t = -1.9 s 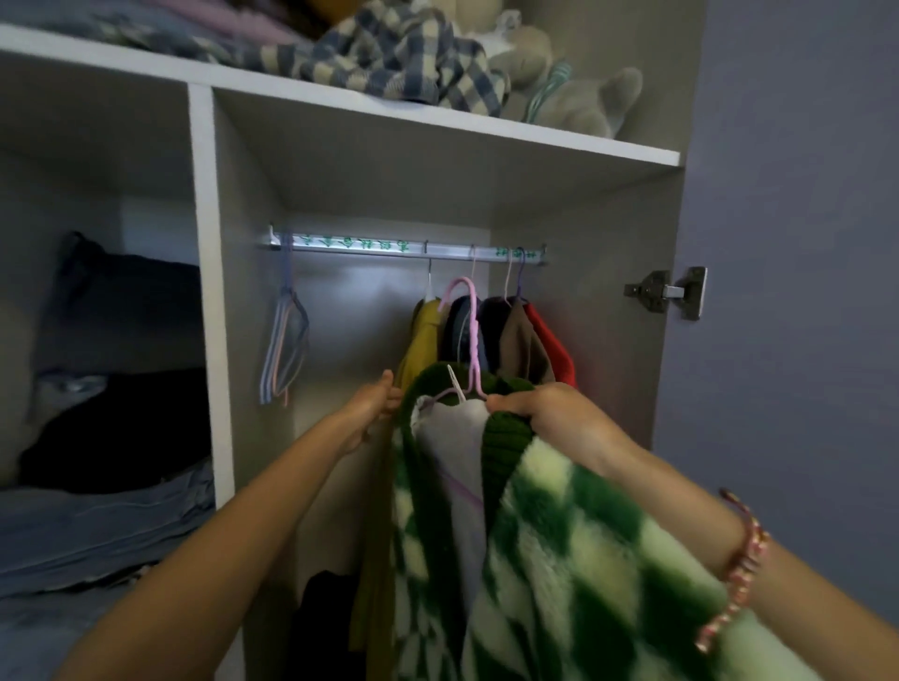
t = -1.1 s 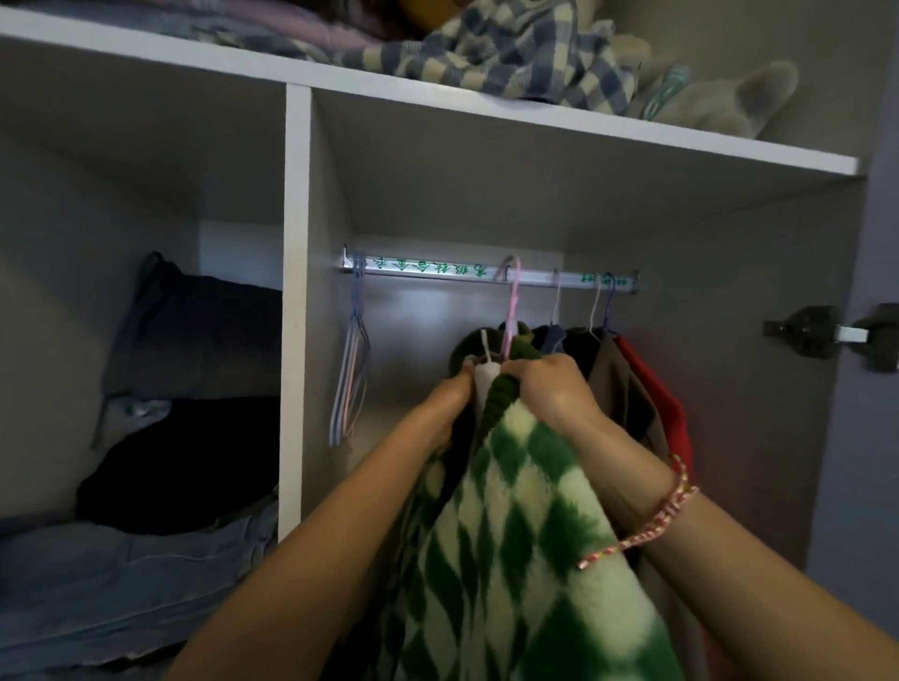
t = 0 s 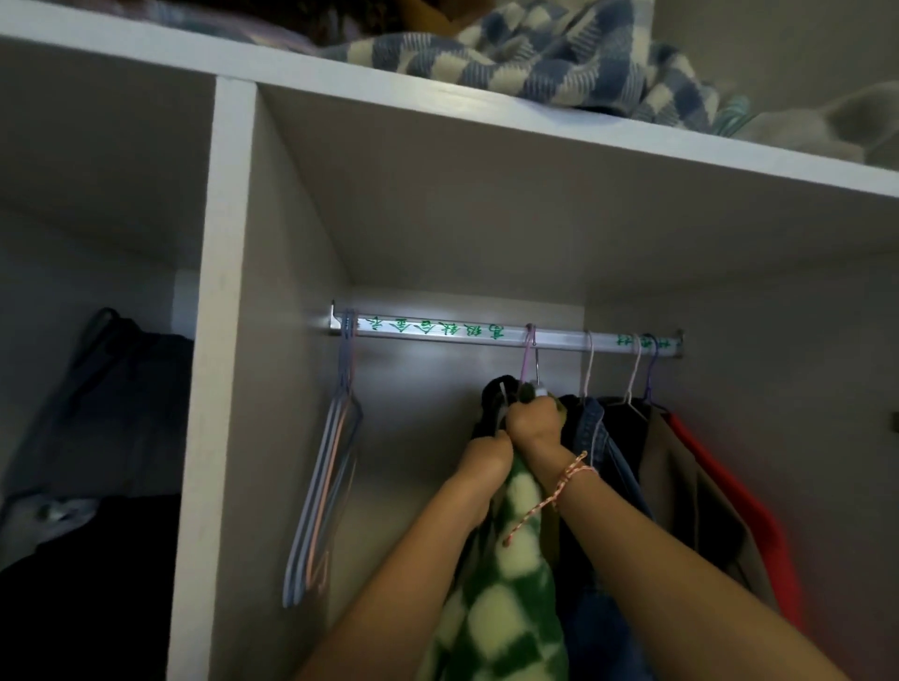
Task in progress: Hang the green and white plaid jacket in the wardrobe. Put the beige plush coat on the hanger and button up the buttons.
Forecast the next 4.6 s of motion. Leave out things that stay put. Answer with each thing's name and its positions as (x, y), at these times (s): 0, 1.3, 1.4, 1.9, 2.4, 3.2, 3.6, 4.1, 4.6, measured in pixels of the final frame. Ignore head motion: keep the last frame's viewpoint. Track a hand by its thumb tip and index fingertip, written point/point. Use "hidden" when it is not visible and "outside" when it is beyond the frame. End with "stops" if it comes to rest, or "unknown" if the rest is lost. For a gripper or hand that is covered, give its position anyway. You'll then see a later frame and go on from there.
green and white plaid jacket on its hanger: (503, 576) (574, 603) (574, 603) (574, 603) (574, 603) hidden hidden hidden hidden
pink wire hanger: (330, 484) (345, 426) (351, 426) (426, 403) (686, 484) hidden hidden hidden hidden
left hand: (502, 433)/(509, 451) (353, 507)/(369, 465) (364, 505)/(377, 464) (408, 482)/(422, 451) (637, 544)/(667, 548) unknown
right hand: (522, 411)/(532, 403) (348, 471)/(348, 482) (353, 459)/(347, 481) (445, 412)/(450, 435) (771, 495)/(761, 507) unknown

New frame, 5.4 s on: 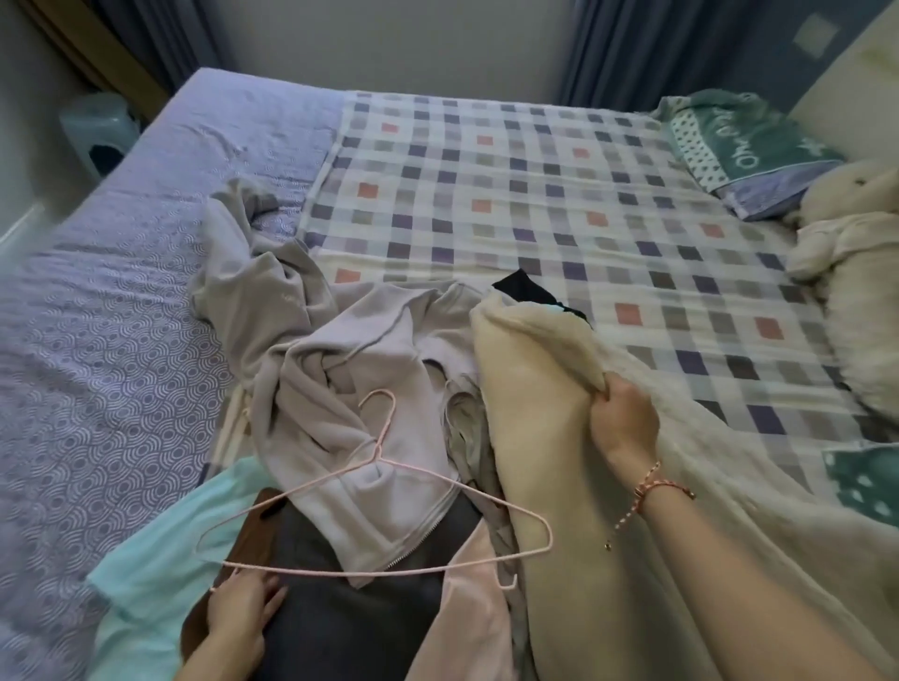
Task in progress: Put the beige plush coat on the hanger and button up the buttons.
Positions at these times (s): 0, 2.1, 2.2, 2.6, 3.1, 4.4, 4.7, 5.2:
pink wire hanger: (377, 506) hidden hidden (386, 441) (386, 441) outside hidden hidden
beige plush coat: (632, 506) hidden outside outside (369, 605) outside hidden hidden

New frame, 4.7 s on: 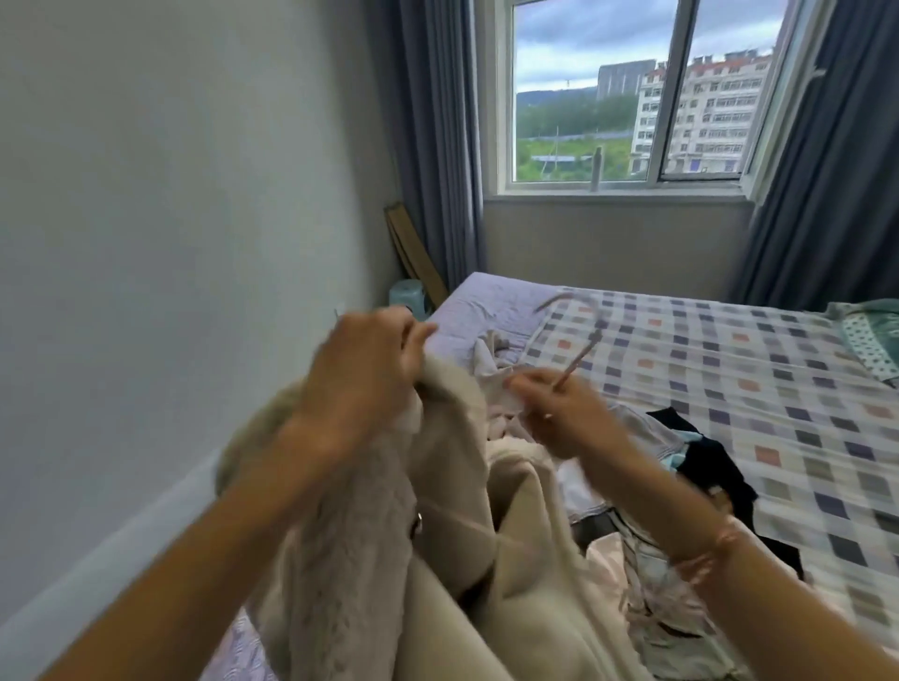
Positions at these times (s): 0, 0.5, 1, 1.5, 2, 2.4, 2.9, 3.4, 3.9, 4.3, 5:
pink wire hanger: (541, 428) (421, 455) (358, 499) (288, 445) (345, 387) (367, 295) (592, 303) (696, 369) (620, 491) stops
beige plush coat: (421, 555) (357, 598) (351, 636) (344, 565) (432, 516) (447, 482) (634, 568) (811, 592) (630, 595) (608, 614) (617, 626)
left hand: (440, 311)/(417, 338) (357, 416)/(340, 429) (299, 492)/(265, 507) (239, 455)/(229, 459) (313, 411)/(305, 417) (354, 325)/(342, 346) (451, 382)/(424, 402) (628, 424)/(523, 459) (566, 520)/(570, 527) (603, 587)/(606, 590) (607, 572)/(587, 544)
right hand: (510, 380)/(496, 390) (389, 420)/(405, 458) (503, 467)/(484, 438) (455, 464)/(480, 463) (516, 328)/(525, 328) (569, 352)/(530, 253) (684, 299)/(728, 321) outside/(874, 447) (687, 514)/(690, 526) (620, 578)/(613, 567) (621, 588)/(658, 591)

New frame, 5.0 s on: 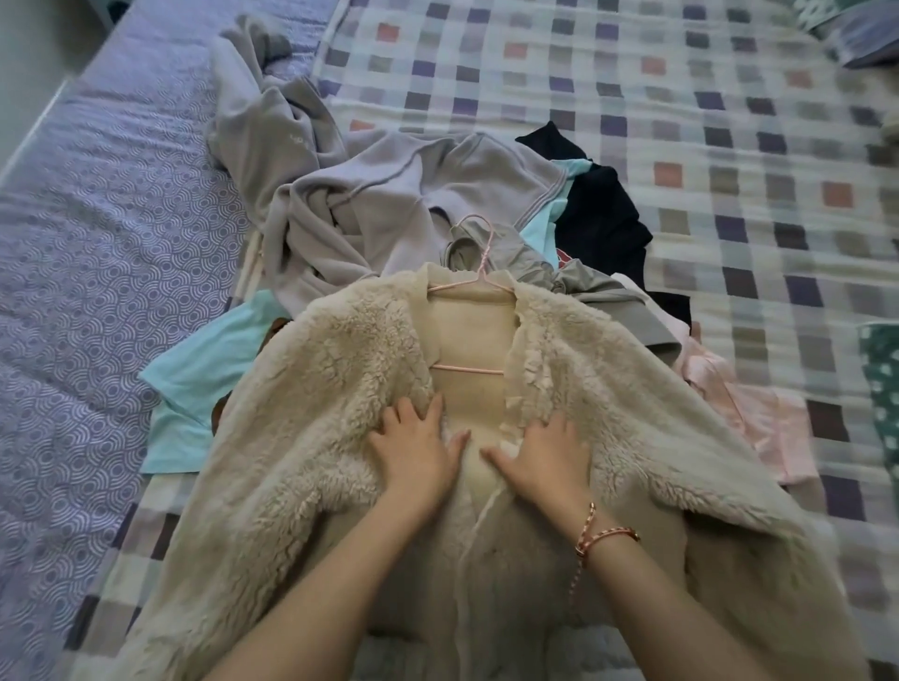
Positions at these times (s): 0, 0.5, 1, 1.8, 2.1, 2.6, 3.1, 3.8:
beige plush coat: (478, 491) (476, 528) (479, 506) (478, 502) (477, 500) (478, 502) (477, 519) (468, 547)
left hand: (462, 422)/(434, 385) (401, 441)/(396, 422) (480, 435)/(457, 413) (487, 438)/(482, 430) (498, 422)/(491, 445) (475, 419)/(477, 436) (474, 568)/(471, 521) (452, 557)/(462, 562)
right hand: (482, 442)/(532, 419) (524, 432)/(523, 442) (521, 439)/(536, 465) (502, 434)/(492, 445) (495, 448)/(490, 462) (501, 436)/(507, 440) (496, 558)/(480, 555) (525, 619)/(505, 592)

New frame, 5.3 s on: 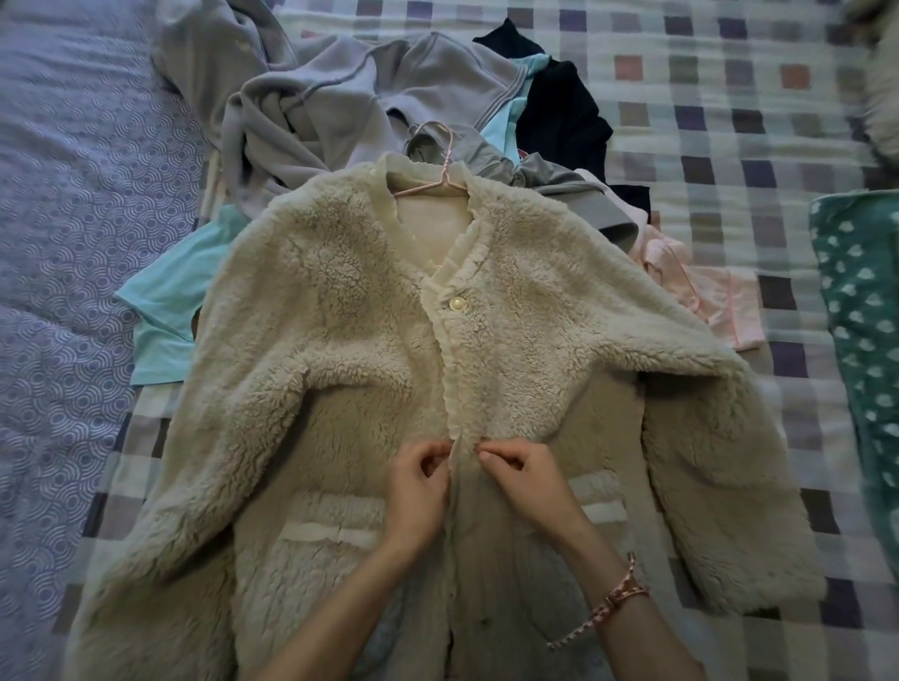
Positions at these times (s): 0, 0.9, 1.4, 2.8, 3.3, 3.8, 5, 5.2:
left hand: (454, 455)/(462, 449) (445, 444)/(460, 464) (445, 439)/(457, 454) (455, 630)/(449, 569) (424, 629)/(426, 610) (423, 623)/(429, 620) (458, 632)/outside (464, 621)/(473, 665)
right hand: (483, 452)/(474, 439) (466, 455)/(468, 466) (480, 432)/(487, 446) (478, 644)/(484, 637) (475, 616)/(486, 662) (493, 643)/outside (486, 644)/(482, 661) (479, 639)/(479, 664)

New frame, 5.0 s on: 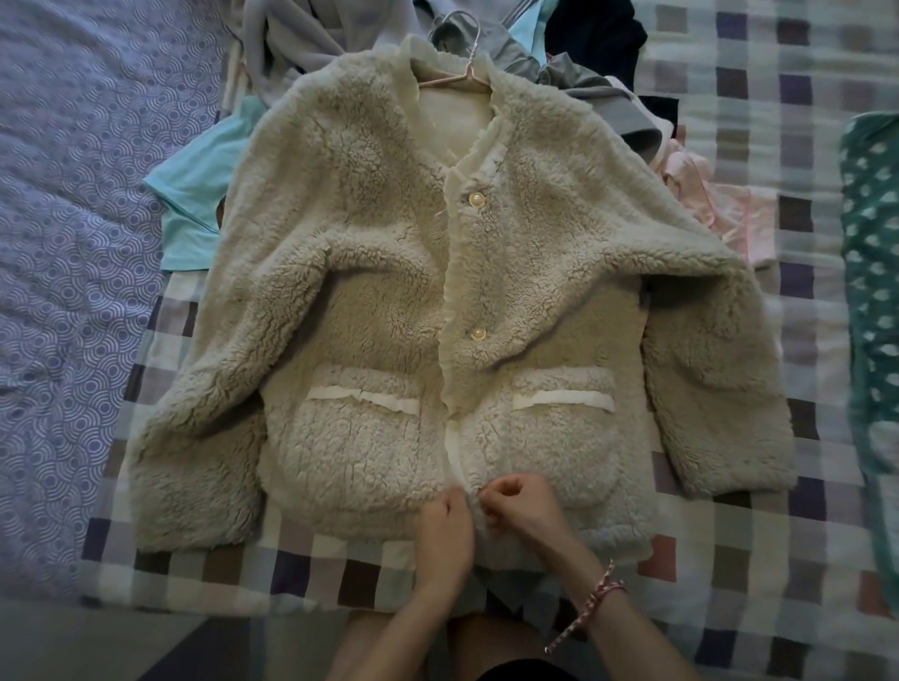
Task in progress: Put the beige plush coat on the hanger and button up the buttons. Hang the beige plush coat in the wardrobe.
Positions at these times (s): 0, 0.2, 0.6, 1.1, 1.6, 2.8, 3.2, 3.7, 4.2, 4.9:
pink wire hanger: (464, 80) (464, 80) (464, 80) (464, 80) (464, 80) (464, 80) (452, 76) outside hidden hidden
beige plush coat: (457, 316) (456, 316) (458, 311) (456, 310) (458, 309) (462, 259) (450, 236) (415, 181) hidden hidden
left hand: (458, 483)/(469, 520) (464, 478)/(470, 509) (464, 471)/(473, 502) (457, 472)/(467, 496) (475, 472)/(478, 483) (365, 80)/(376, 90) (401, 71)/(380, 72) outside/(334, 2) unknown
right hand: (483, 497)/(478, 505) (477, 494)/(475, 507) (468, 494)/(481, 508) (477, 487)/(480, 504) (483, 481)/(488, 494) (538, 137)/(536, 152) (444, 73)/(465, 70) outside unknown

